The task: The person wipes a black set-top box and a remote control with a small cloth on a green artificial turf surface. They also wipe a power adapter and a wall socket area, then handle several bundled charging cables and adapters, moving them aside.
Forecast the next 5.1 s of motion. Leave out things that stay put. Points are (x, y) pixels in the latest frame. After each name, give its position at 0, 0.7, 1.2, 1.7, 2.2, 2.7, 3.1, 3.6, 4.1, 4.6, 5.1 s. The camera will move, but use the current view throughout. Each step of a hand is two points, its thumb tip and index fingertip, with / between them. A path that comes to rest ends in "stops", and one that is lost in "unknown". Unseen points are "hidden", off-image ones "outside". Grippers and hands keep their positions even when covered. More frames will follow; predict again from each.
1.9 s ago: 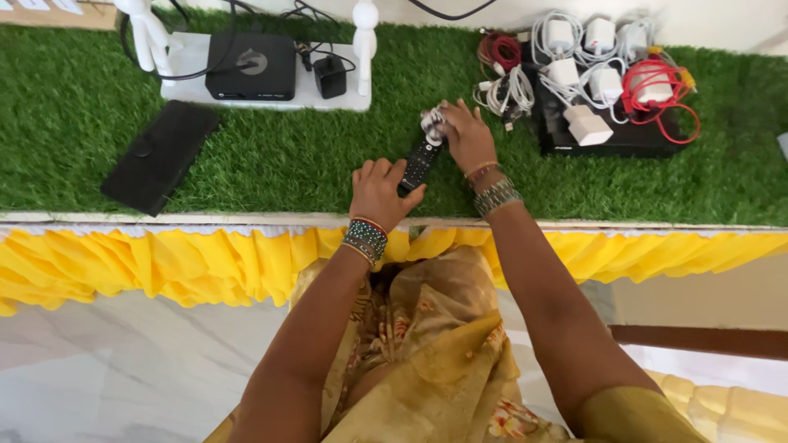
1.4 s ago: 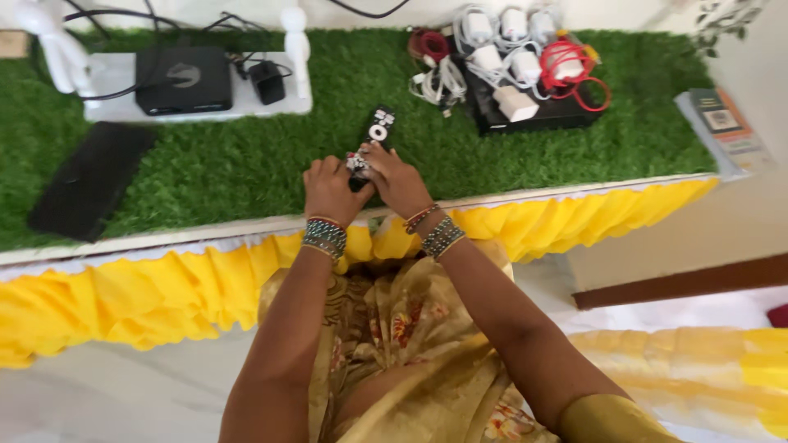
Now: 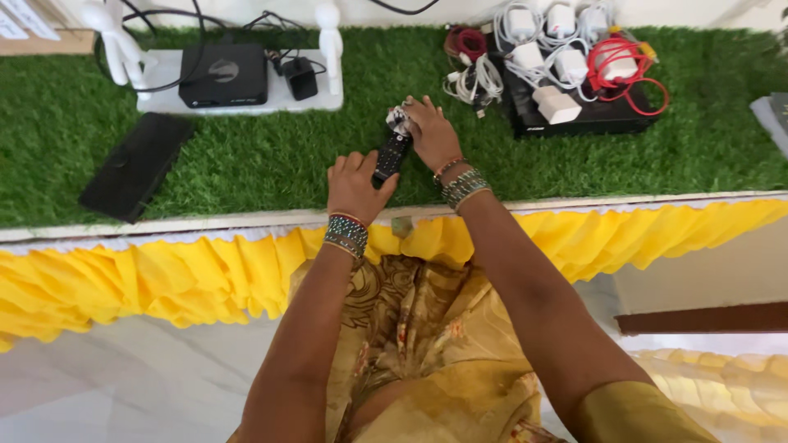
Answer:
black remote control: (393, 151) (394, 149) (398, 133) (401, 133) (404, 133) (402, 141) (404, 146) (420, 106) (392, 106) (363, 106) (363, 106)
small checkered cloth with red patch: (398, 119) (399, 118) (426, 108) (385, 145) (388, 147) (422, 117) (411, 128) (446, 126) (462, 117) outside outside
left hand: (394, 177)/(375, 152) (394, 175)/(375, 151) (378, 168)/(378, 137) (383, 167)/(379, 150) (390, 171)/(373, 132) (391, 172)/(372, 136) (393, 172)/(375, 140) (399, 137)/(394, 107) (465, 7)/outside (460, 33)/outside (460, 37)/outside
right hand: (413, 125)/(404, 108) (415, 120)/(402, 103) (445, 117)/(431, 93) (407, 150)/(386, 133) (407, 157)/(390, 136) (435, 127)/(423, 106) (427, 139)/(412, 116) (458, 138)/(451, 113) (473, 135)/(473, 106) outside outside

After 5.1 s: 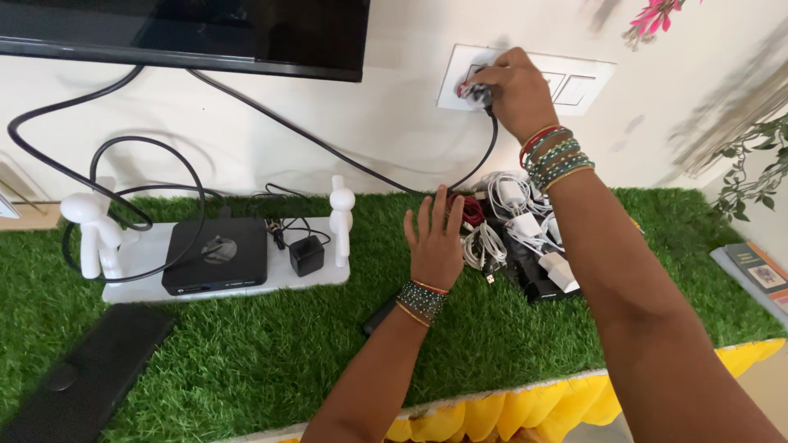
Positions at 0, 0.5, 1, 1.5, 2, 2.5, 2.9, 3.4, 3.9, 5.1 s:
small checkered cloth with red patch: (475, 90) (469, 94) (496, 108) (475, 92) (483, 116) (470, 103) (484, 126) (474, 163) (465, 208) (431, 201)
black TV power cord: (406, 190) (406, 190) (406, 190) (406, 190) (406, 190) (406, 190) (406, 190) (393, 200) (413, 194) (389, 202)
left hand: (452, 230)/(458, 196) (452, 229)/(457, 197) (454, 230)/(456, 195) (451, 229)/(455, 195) (451, 228)/(452, 197) (449, 233)/(452, 202) (449, 231)/(447, 197) (451, 237)/(441, 201) (448, 234)/(442, 214) (444, 243)/(433, 213)
right hand: (495, 92)/(475, 82) (491, 84)/(468, 79) (506, 113)/(499, 90) (481, 106)/(478, 105) (482, 117)/(486, 112) (472, 110)/(470, 105) (477, 120)/(484, 107) (467, 157)/(475, 154) (461, 199)/(466, 197) (435, 206)/(444, 198)

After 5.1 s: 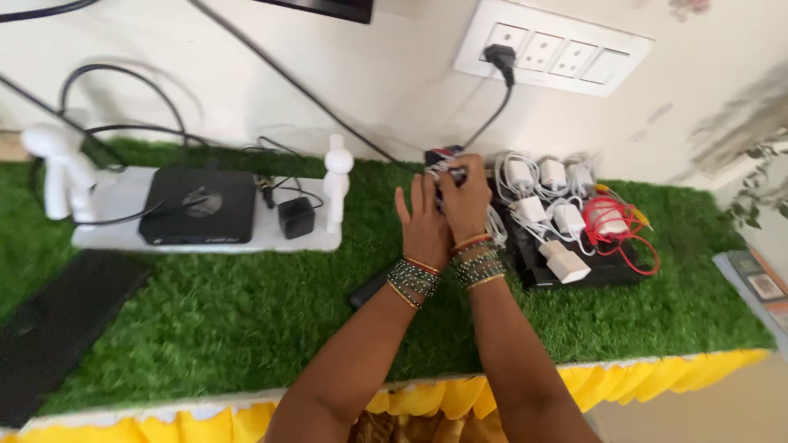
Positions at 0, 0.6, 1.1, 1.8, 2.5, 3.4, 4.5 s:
small checkered cloth with red patch: (445, 167) (452, 197) (441, 180) (402, 177) (296, 165) (186, 73) (209, 61)
black TV power cord: (400, 162) (411, 162) (410, 161) (371, 156) (291, 125) (469, 187) (470, 183)
left hand: (451, 213)/(445, 180) (411, 218)/(411, 200) (415, 188)/(418, 161) (414, 191)/(422, 188) (404, 208)/(425, 185) (422, 218)/(436, 197) (414, 209)/(426, 191)
right hand: (448, 172)/(458, 166) (452, 190)/(465, 180) (436, 184)/(448, 163) (438, 202)/(423, 163) (324, 180)/(312, 153) (223, 79)/(206, 59) (236, 69)/(216, 35)

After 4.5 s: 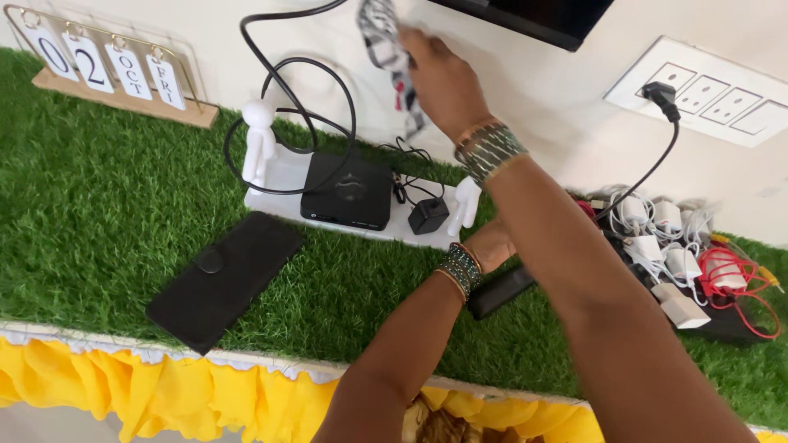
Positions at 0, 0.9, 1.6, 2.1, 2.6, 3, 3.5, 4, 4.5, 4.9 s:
black remote control: (504, 289) (504, 289) (504, 289) (504, 289) (513, 287) (515, 291) (505, 283) (508, 280) (520, 285) (521, 284)
small checkered cloth with red patch: (390, 59) (295, 64) (539, 284) (655, 362) (623, 384) (624, 387) (622, 384) (604, 363) (539, 328) (511, 305)
black TV power cord: (603, 212) (570, 225) (525, 204) (559, 195) stops
left hand: (527, 226)/(536, 210) (533, 233)/(544, 217) (539, 230)/(547, 204) (556, 213)/(554, 211) (528, 321)/(525, 287) (524, 318)/(513, 294) (501, 283)/(493, 279) (501, 306)/(491, 277) (497, 306)/(496, 284) (506, 312)/(493, 286)
right hand: (411, 69)/(406, 36) (319, 23)/(321, 37) (569, 217)/(552, 215) (647, 354)/(653, 323) (627, 371)/(630, 346) (632, 376)/(636, 355) (633, 374)/(638, 358) (600, 359)/(610, 338) (510, 326)/(503, 297) (521, 304)/(509, 281)

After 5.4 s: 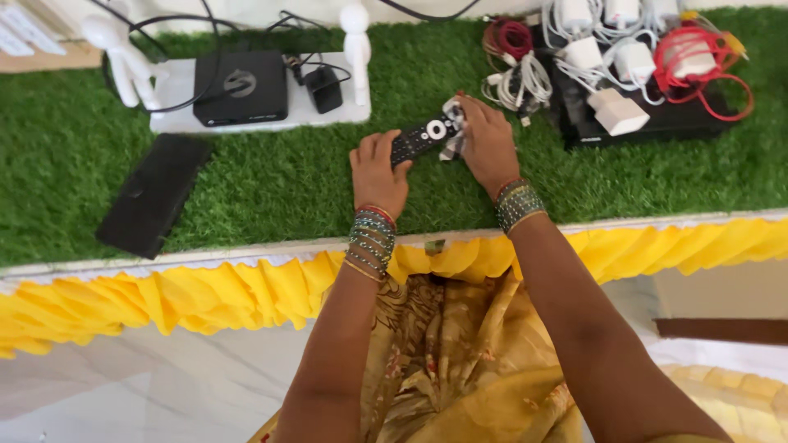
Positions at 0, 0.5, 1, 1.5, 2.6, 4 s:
black remote control: (424, 138) (411, 160) (429, 162) (429, 102) (416, 62) (416, 62)
small checkered cloth with red patch: (453, 127) (459, 194) (469, 175) (474, 165) (455, 168) (713, 127)
left hand: (405, 165)/(396, 132) (393, 154)/(371, 128) (457, 196)/(430, 151) (439, 146)/(433, 96) (423, 179)/(401, 143) (574, 141)/(555, 124)
right hand: (468, 125)/(460, 97) (448, 187)/(463, 185) (461, 167)/(471, 159) (469, 154)/(479, 145) (450, 183)/(455, 149) (675, 133)/(727, 124)

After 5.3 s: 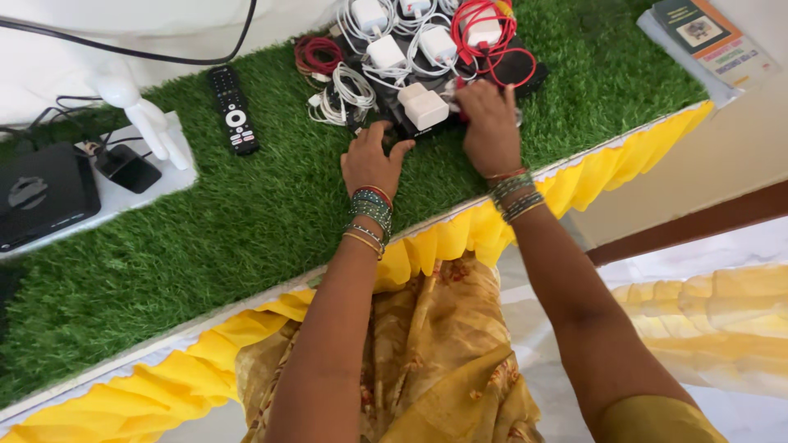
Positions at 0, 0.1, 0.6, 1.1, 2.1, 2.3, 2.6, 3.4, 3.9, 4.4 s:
small checkered cloth with red patch: (458, 98) (468, 95) (476, 90) (473, 93) (500, 84) (464, 110) (497, 84) (522, 80) (486, 101) (493, 107)
left hand: (411, 141)/(386, 128) (412, 141)/(386, 129) (412, 142)/(386, 129) (412, 143)/(385, 117) (423, 142)/(434, 123) (414, 146)/(429, 124) (410, 148)/(407, 132) (404, 148)/(398, 129) (411, 146)/(396, 125) (406, 154)/(397, 138)
right hand: (471, 113)/(459, 96) (487, 104)/(473, 89) (495, 109)/(480, 88) (493, 113)/(476, 87) (507, 122)/(502, 78) (486, 138)/(465, 100) (509, 119)/(498, 77) (529, 115)/(529, 74) (486, 143)/(496, 97) (495, 138)/(494, 110)

